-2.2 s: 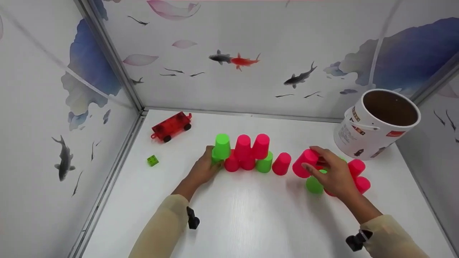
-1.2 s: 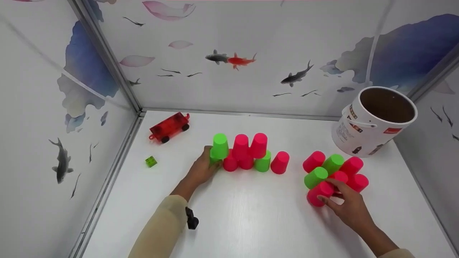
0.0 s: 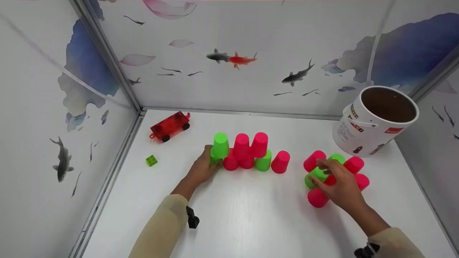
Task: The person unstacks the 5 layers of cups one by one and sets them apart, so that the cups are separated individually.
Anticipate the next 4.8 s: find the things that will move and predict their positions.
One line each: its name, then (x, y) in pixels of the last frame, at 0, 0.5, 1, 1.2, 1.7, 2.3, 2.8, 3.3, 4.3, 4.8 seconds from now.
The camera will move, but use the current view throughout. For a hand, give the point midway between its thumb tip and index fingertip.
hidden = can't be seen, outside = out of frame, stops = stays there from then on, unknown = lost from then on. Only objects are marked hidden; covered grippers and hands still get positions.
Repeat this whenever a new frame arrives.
pink plastic cup: (260, 145) (260, 145) (260, 144) (260, 144) (270, 140) (299, 149) (326, 164) (344, 181) (340, 199) (340, 199)
right hand: (316, 173) (278, 151) (263, 141) (263, 142) (273, 138) (303, 147) (329, 161) (346, 177) (343, 199) (341, 199)

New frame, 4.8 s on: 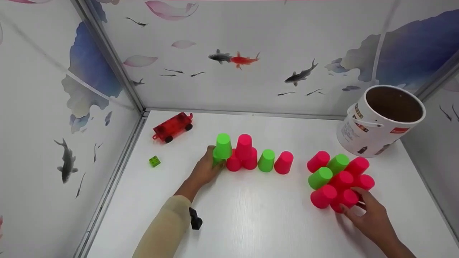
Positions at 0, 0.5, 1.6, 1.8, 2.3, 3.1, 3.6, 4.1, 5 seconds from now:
pink plastic cup: (245, 146) (245, 146) (245, 146) (245, 146) (245, 144) (280, 147) (319, 158) (358, 174) (375, 196)
right hand: (346, 200) (342, 183) (255, 145) (249, 143) (247, 144) (281, 146) (322, 155) (358, 171) (375, 191)

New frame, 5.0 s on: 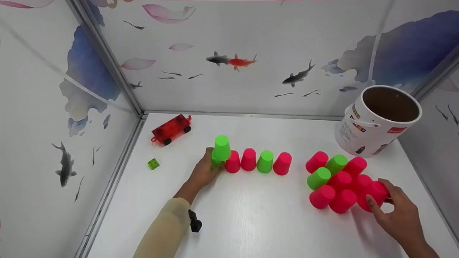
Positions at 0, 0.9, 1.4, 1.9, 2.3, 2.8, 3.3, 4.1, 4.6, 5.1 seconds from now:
pink plastic cup: (373, 196) (364, 203) (360, 201) stops
green plastic cup: (222, 147) (222, 147) (222, 147) (222, 147) (222, 147) (222, 146) (226, 146) (285, 162) (312, 186) (319, 209)
right hand: (373, 191) (365, 201) (345, 176) (275, 149) (241, 147) (225, 143) (227, 143) (289, 159) (315, 185) (322, 209)

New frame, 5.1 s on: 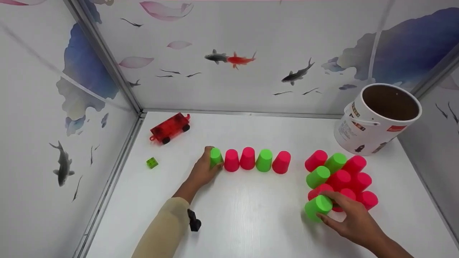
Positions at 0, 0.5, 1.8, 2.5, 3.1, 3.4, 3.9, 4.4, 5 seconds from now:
green plastic cup: (318, 208) (325, 215) (312, 214) stops
pink plastic cup: (281, 162) (281, 162) (281, 162) (279, 163) (292, 158) (292, 159) (295, 156) stops
green plastic cup: (264, 161) (264, 161) (264, 161) (264, 161) (264, 161) (264, 161) (264, 161) (264, 162) (291, 177)
right hand: (321, 207) (327, 216) (294, 160) (285, 159) (299, 156) (296, 153) (270, 153) (268, 159) (295, 174)

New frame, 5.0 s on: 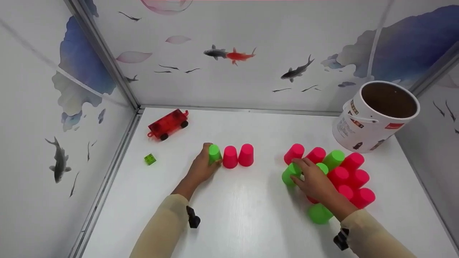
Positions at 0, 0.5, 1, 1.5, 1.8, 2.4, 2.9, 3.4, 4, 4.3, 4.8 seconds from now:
pink plastic cup: (246, 155) (246, 155) (246, 155) (246, 155) (246, 155) (245, 154) (251, 166) (284, 190) (293, 194) (293, 194) (289, 188)
right hand: (293, 171) (296, 171) (295, 169) (272, 157) (259, 153) (248, 152) (255, 164) (288, 190) (298, 197) (295, 193) (267, 163)

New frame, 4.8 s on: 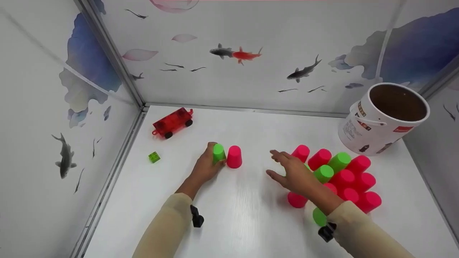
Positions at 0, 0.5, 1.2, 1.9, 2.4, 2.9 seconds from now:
pink plastic cup: (235, 157) (235, 157) (235, 156) (269, 149) stops
green plastic cup: (219, 153) (219, 153) (219, 153) (219, 153) (219, 153) (274, 171)
left hand: (225, 153) (225, 154) (224, 154) (225, 153) (226, 153) (275, 169)
right hand: (271, 164) (243, 155) (238, 154) (273, 146) (274, 148) (273, 151)

